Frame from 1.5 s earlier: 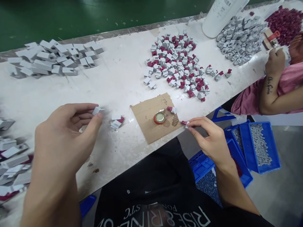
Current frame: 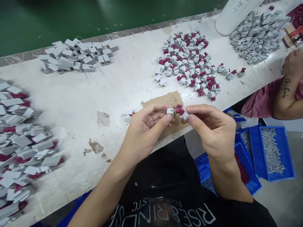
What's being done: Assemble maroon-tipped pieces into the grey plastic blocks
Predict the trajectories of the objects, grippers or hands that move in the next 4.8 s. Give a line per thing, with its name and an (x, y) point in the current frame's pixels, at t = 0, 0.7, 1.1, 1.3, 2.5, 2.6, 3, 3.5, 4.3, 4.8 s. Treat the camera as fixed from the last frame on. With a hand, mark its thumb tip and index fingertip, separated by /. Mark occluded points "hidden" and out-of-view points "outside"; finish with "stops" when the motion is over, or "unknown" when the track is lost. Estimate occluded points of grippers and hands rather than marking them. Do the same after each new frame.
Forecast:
grey plastic block: (170, 112) (170, 117) (110, 106) (119, 111) (116, 109) (116, 109) (116, 109) (116, 109) hidden hidden
maroon-tipped grey piece: (182, 112) (178, 119) (117, 109) (122, 115) (123, 111) stops
grey plastic block: hidden hidden hidden hidden (112, 100) (110, 102) (107, 108) (106, 110) (148, 107) (177, 111)
maroon-tipped grey piece: hidden hidden hidden hidden (201, 107) (197, 111) (176, 117) (173, 116) (191, 110) (191, 113)
left hand: (176, 115)/(175, 110) (177, 122)/(176, 118) (118, 107)/(118, 108) (122, 107)/(122, 109) (116, 98)/(113, 99) (113, 104)/(111, 103) (110, 111)/(106, 106) (109, 112)/(108, 108) (154, 113)/(150, 107) (186, 117)/(183, 111)
right hand: (186, 115)/(185, 111) (177, 122)/(176, 120) (211, 98)/(214, 94) (202, 101)/(209, 101) (203, 110)/(202, 109) (198, 115)/(196, 112) (181, 120)/(176, 119) (180, 118)/(174, 117) (193, 111)/(193, 109) (193, 113)/(193, 111)

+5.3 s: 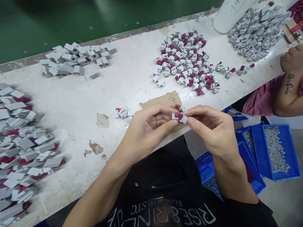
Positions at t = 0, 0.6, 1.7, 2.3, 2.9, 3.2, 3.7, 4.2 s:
grey plastic block: (175, 117) (83, 106) hidden hidden hidden hidden hidden hidden
maroon-tipped grey piece: (182, 117) (90, 106) (112, 122) stops
grey plastic block: hidden hidden hidden (131, 118) (159, 135) (157, 137) (160, 128) (159, 119)
maroon-tipped grey piece: hidden (201, 92) (199, 105) (195, 109) (174, 117) (175, 117) (173, 115) (183, 111)
left hand: (183, 121)/(182, 116) (90, 108)/(90, 104) (105, 73)/(105, 67) (129, 113)/(132, 115) (168, 137)/(167, 131) (168, 139)/(162, 136) (165, 131)/(163, 126) (164, 123)/(163, 116)
right hand: (184, 117)/(184, 115) (204, 94)/(200, 91) (197, 108)/(197, 103) (198, 111)/(196, 109) (178, 118)/(173, 117) (178, 117)/(174, 116) (177, 116)/(172, 115) (185, 113)/(184, 110)

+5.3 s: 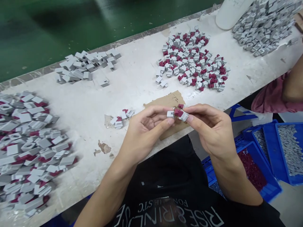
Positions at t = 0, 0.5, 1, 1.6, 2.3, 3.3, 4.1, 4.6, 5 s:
grey plastic block: (170, 114) (170, 121) (107, 108) hidden hidden hidden hidden hidden hidden
maroon-tipped grey piece: (181, 114) (177, 122) (112, 111) (119, 117) (119, 117) hidden hidden hidden hidden
grey plastic block: hidden hidden hidden hidden hidden (151, 117) (151, 121) (156, 122) (161, 123)
maroon-tipped grey piece: hidden hidden (220, 87) (199, 107) (203, 109) (180, 116) (178, 115) (177, 115) (187, 108)
left hand: (179, 119)/(176, 112) (180, 128)/(178, 121) (109, 110)/(113, 110) (110, 86)/(105, 76) (113, 72)/(116, 65) (159, 121)/(158, 116) (158, 125)/(158, 118) (160, 122)/(163, 118) (167, 125)/(167, 119)
right hand: (183, 116)/(183, 111) (176, 125)/(175, 121) (220, 90)/(222, 85) (205, 107)/(203, 100) (205, 112)/(202, 111) (183, 117)/(180, 116) (183, 117)/(177, 116) (182, 116)/(177, 116) (188, 110)/(190, 107)

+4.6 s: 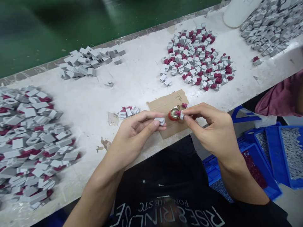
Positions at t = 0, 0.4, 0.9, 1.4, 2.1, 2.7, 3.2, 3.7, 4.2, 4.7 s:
grey plastic block: (160, 121) (165, 122) (181, 117) (181, 126) (173, 114) (176, 117) (172, 124) hidden hidden hidden
maroon-tipped grey piece: (180, 114) (191, 108) (197, 105) (206, 107) (189, 114) (184, 118) (179, 126) (139, 121) (112, 119) (112, 119)
grey plastic block: (109, 84) (109, 84) (109, 84) (109, 84) (109, 84) (109, 84) (109, 84) (109, 84) (129, 91) (155, 99)
left hand: (164, 121)/(167, 117) (171, 124)/(171, 118) (195, 121)/(187, 113) (199, 130)/(185, 123) (183, 119)/(177, 113) (189, 125)/(182, 117) (181, 129)/(179, 122) unknown
right hand: (186, 116)/(181, 115) (192, 109)/(195, 107) (197, 108)/(200, 105) (202, 112)/(196, 111) (193, 115)/(193, 112) (186, 119)/(184, 116) (181, 128)/(179, 123) (212, 93)/(213, 83) (199, 97)/(203, 95) (203, 106)/(207, 99)

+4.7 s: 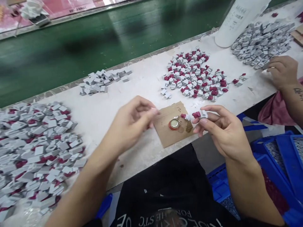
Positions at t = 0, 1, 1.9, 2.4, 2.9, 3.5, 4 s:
grey plastic block: (155, 112) (159, 130) (160, 131) (171, 122) (173, 124) (135, 122) hidden
maroon-tipped grey piece: (199, 115) (178, 126) (178, 124) (184, 121) (179, 125) (140, 123) hidden
left hand: (157, 110)/(155, 111) (168, 132)/(165, 130) (166, 133)/(162, 129) (178, 125)/(174, 121) (181, 128)/(179, 123) (139, 124)/(138, 122) (105, 96)/(103, 90)
right hand: (197, 118)/(201, 111) (182, 128)/(177, 127) (183, 125)/(177, 125) (185, 124)/(187, 120) (180, 127)/(181, 124) (211, 102)/(211, 97) (205, 112)/(203, 109)

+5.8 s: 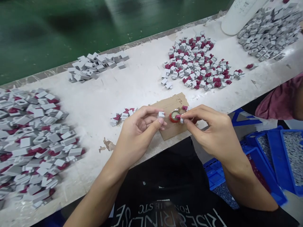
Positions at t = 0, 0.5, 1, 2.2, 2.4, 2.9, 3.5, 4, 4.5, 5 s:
grey plastic block: (161, 115) (163, 115) (177, 110) (124, 110) (119, 110) hidden hidden hidden hidden hidden
maroon-tipped grey piece: (180, 119) (181, 113) (188, 111) (130, 113) (125, 113) hidden hidden hidden hidden hidden
grey plastic block: hidden hidden hidden hidden hidden hidden (97, 81) (126, 98) (128, 101) (126, 97)
maroon-tipped grey piece: hidden hidden hidden hidden (218, 81) (217, 100) (206, 105) (199, 110) (180, 116) (177, 118)
left hand: (168, 118)/(165, 114) (171, 120)/(166, 114) (188, 115)/(182, 108) unknown
right hand: (185, 119)/(179, 119) (186, 115)/(181, 114) (190, 112)/(193, 109) (221, 85)/(219, 78) (215, 84)/(214, 77) (216, 101)/(219, 100) (207, 110)/(207, 107) (203, 113)/(202, 111) (185, 115)/(180, 116) (182, 119)/(179, 122)

